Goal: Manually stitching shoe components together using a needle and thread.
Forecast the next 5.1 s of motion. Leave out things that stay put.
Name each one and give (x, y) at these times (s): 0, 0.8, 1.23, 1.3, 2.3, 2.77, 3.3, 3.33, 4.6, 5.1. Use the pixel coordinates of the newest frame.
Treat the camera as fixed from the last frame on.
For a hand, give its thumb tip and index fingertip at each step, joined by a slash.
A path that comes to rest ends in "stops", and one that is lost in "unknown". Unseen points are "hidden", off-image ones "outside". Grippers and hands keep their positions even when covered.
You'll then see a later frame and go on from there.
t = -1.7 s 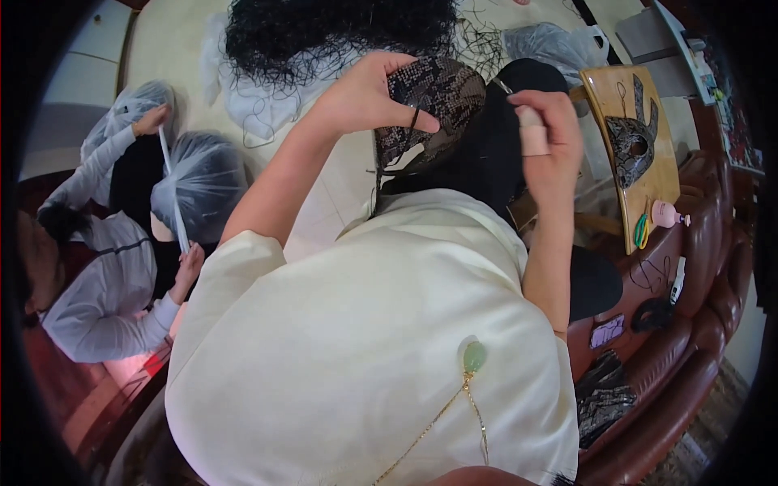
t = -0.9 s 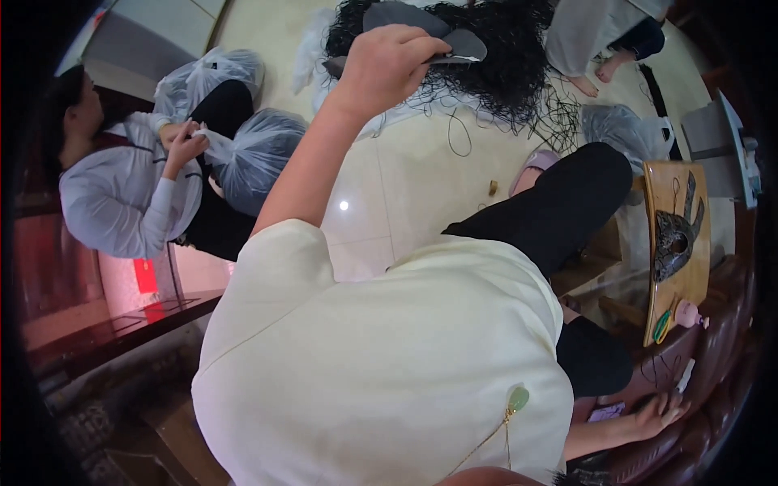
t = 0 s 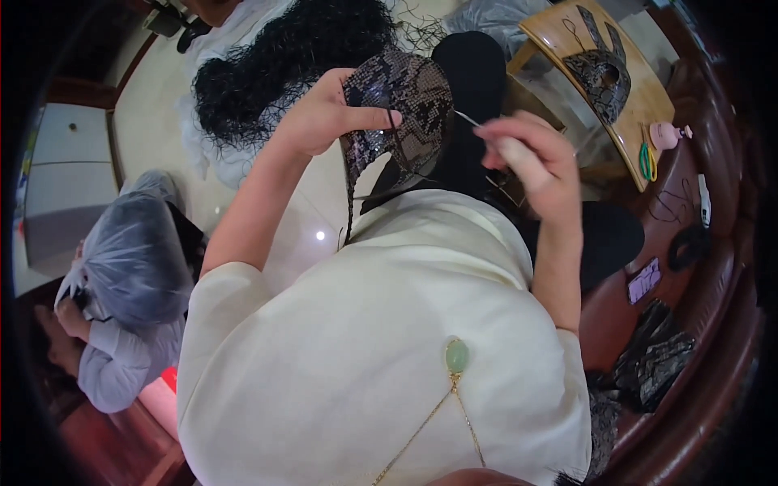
snakeskin-pattern leather piece: (401, 112) (406, 128) (413, 129) (414, 130) (418, 158) (419, 156) (425, 158) (425, 158) (437, 140) (420, 104)
metal sewing needle: (468, 119) (446, 118) (448, 118) (448, 119) (463, 149) (468, 146) (472, 151) (472, 151) hidden hidden
black stitching cord: (399, 146) (412, 157) (420, 157) (420, 158) (360, 215) (352, 215) (360, 214) (360, 213) (401, 197) hidden
left hand: (394, 119)/(402, 99) (409, 138)/(423, 97) (413, 143)/(428, 104) (414, 144)/(430, 105) (434, 139)/(450, 125) (439, 136)/(449, 120) (443, 144)/(456, 130) (444, 144)/(456, 131) (454, 90)/(462, 96) (442, 105)/(448, 82)
right hand: (501, 147)/(480, 135) (478, 139)/(453, 124) (478, 145)/(457, 129) (478, 146)/(457, 131) (472, 156)/(457, 153) (499, 156)/(476, 151) (486, 156)/(469, 153) (486, 158)/(469, 152) (456, 99)/(446, 96) (463, 90)/(455, 87)

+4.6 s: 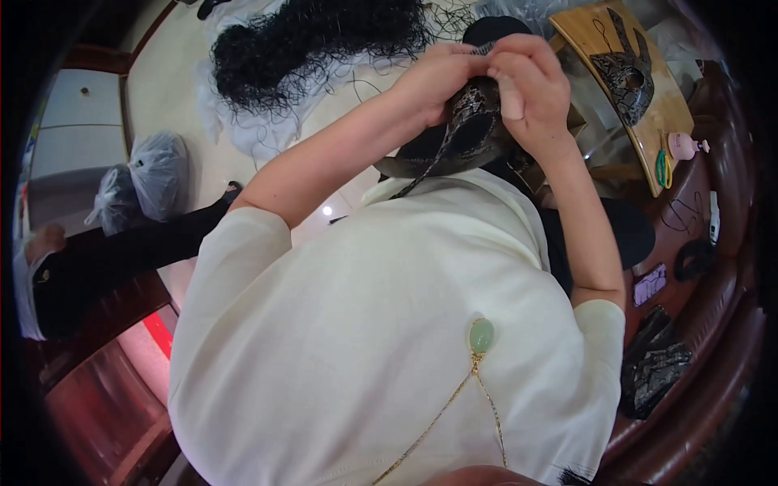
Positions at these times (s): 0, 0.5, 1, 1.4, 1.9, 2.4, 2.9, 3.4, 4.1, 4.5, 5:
snakeskin-pattern leather piece: (468, 115) (453, 81) (465, 79) (475, 56) (404, 2) (375, 7) (496, 75) (528, 81) (552, 83) (553, 85) (566, 83)
metal sewing needle: hidden hidden hidden hidden (709, 393) (662, 463) (601, 130) hidden hidden hidden hidden
black stitching cord: (428, 168) hidden hidden hidden (579, 103) (522, 121) (481, 107) (524, 120) (520, 145) (546, 97) hidden
left hand: (486, 71)/(494, 77) (473, 84)/(481, 63) (473, 81)/(476, 70) (478, 54)/(489, 42) outside (380, 1)/outside (499, 63)/(507, 29) (540, 93)/(548, 49) (541, 92)/(554, 69) (558, 77)/(559, 42) (563, 86)/(570, 55)
right hand: (491, 77)/(482, 74) (496, 71)/(488, 67) (483, 78)/(478, 70) (491, 51)/(482, 39) (702, 366)/(687, 341) (669, 458)/(664, 465) (623, 123)/(614, 93) (571, 94)/(582, 73) (572, 106)/(574, 89) (599, 101)/(604, 83) (613, 103)/(621, 93)

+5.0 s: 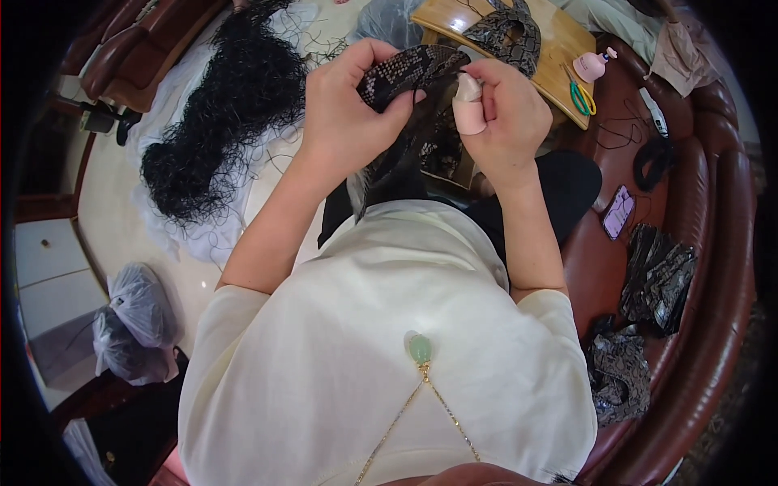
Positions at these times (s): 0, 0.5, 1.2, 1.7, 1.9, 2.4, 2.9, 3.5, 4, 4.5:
snakeskin-pattern leather piece: (411, 95) (405, 89) (422, 110) (405, 86) (405, 86) (404, 92) (409, 103) (407, 93) (408, 92) (400, 105)
black stitching cord: hidden hidden hidden (405, 133) (411, 111) (383, 141) (372, 147) hidden hidden (390, 137)
left hand: (411, 99)/(401, 66) (407, 97)/(398, 79) (430, 121)/(427, 93) (404, 101)/(400, 76) (402, 100)/(402, 75) (409, 96)/(409, 75) (423, 106)/(410, 73) (411, 103)/(409, 74) (389, 120)/(393, 120) (411, 107)/(398, 73)
right hand: (465, 85)/(465, 72) (444, 109)/(443, 99) (461, 96)/(463, 84) (443, 120)/(449, 118) (410, 130)/(410, 130) (394, 181)/(386, 181) (441, 98)/(444, 85) (431, 119)/(430, 102) (428, 140)/(422, 121) (445, 115)/(445, 98)

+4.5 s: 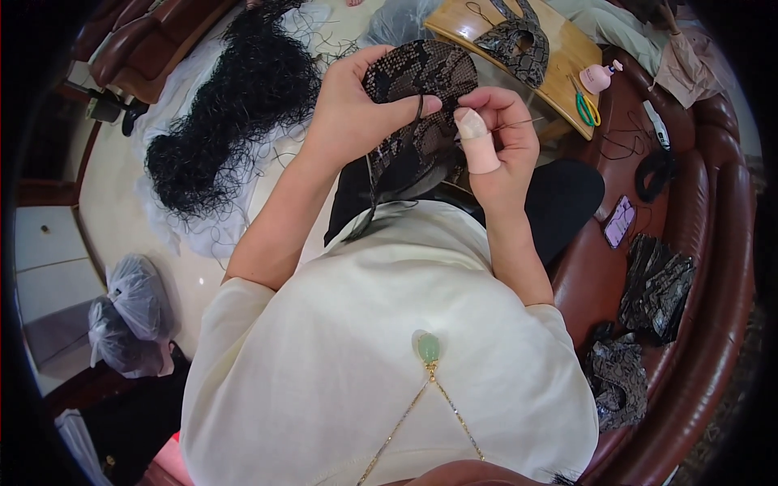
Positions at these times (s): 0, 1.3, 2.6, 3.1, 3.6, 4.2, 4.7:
snakeskin-pattern leather piece: (418, 103) (413, 89) (433, 96) (445, 112) (449, 115) (460, 121) (464, 107)
metal sewing needle: (517, 124) hidden hidden (488, 150) hidden hidden hidden
black stitching cord: (407, 134) (427, 118) hidden (472, 136) (468, 133) (472, 148) (483, 97)
left hand: (429, 105)/(417, 73) (426, 105)/(413, 69) (414, 105)/(418, 95) (431, 130)/(422, 137) (434, 136)/(432, 141) (451, 139)/(447, 148) (443, 116)/(450, 121)
right hand: (461, 115)/(462, 98) (424, 144)/(431, 140) (477, 128)/(483, 105) (479, 140)/(477, 123) (474, 139)/(473, 127) (493, 148)/(487, 145) (503, 123)/(515, 113)

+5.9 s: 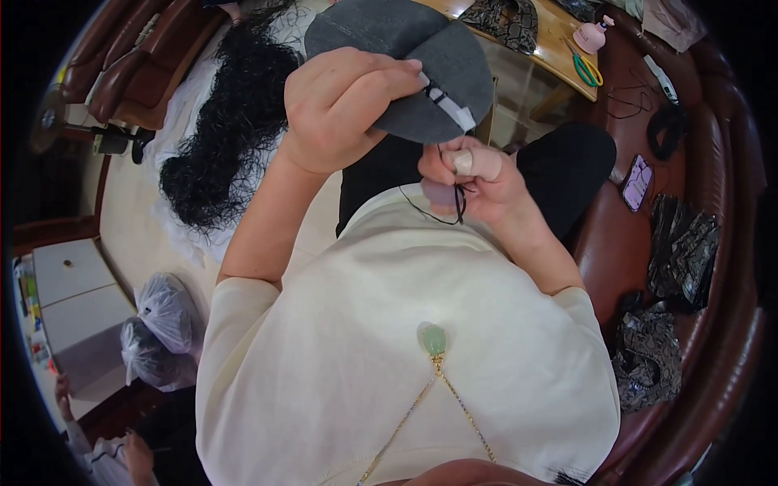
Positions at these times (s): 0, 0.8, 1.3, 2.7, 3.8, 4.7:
snakeskin-pattern leather piece: (419, 73) (429, 118) (446, 143) (334, 63) (357, 82) (312, 25)
black stitching cord: (455, 209) (425, 184) hidden (350, 74) (354, 184) (300, 36)
left hand: (394, 84)/(400, 81) (396, 111)/(399, 90) (397, 134)/(409, 140) (337, 66)/(325, 46) (364, 108)/(373, 87) (290, 15)/(281, 12)
right hand: (452, 167)/(450, 172) (467, 60)/(457, 58) (409, 71)/(392, 57) (360, 86)/(354, 81) (352, 156)/(342, 156) (677, 214)/(677, 200)

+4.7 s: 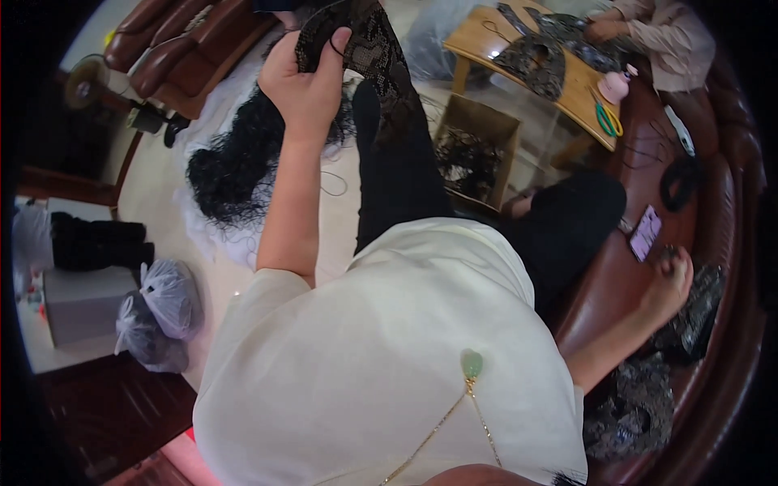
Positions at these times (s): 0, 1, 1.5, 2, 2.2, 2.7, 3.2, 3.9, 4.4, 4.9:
snakeskin-pattern leather piece: (359, 51) (306, 58) (319, 58) (410, 83) (472, 109) (477, 131) (477, 146) (481, 158) (478, 161) (473, 168)
metal sewing needle: hidden (676, 281) (678, 293) (640, 239) (620, 216) (565, 173) (504, 161) (497, 158) (501, 157) (499, 171)
black stitching cord: (346, 58) (548, 177) (561, 204) (531, 180) (515, 168) (457, 131) (460, 156) (469, 165) (467, 185) (470, 197)
left hand: (340, 38)/(333, 34) (276, 48)/(265, 53) (284, 40)/(272, 40) (381, 62)/(372, 56) (460, 92)/(451, 109) (467, 103)/(474, 111) (474, 116)/(480, 124) (483, 146)/(484, 144) (477, 143)/(489, 137) (473, 157)/(490, 148)
right hand: (679, 261)/(680, 248) (670, 278)/(676, 273) (669, 287)/(672, 281) (640, 267)/(643, 264) (616, 231)/(614, 224) (584, 188)/(579, 168) (512, 180)/(502, 158) (516, 183)/(502, 164) (530, 170)/(514, 160) (514, 176)/(499, 174)

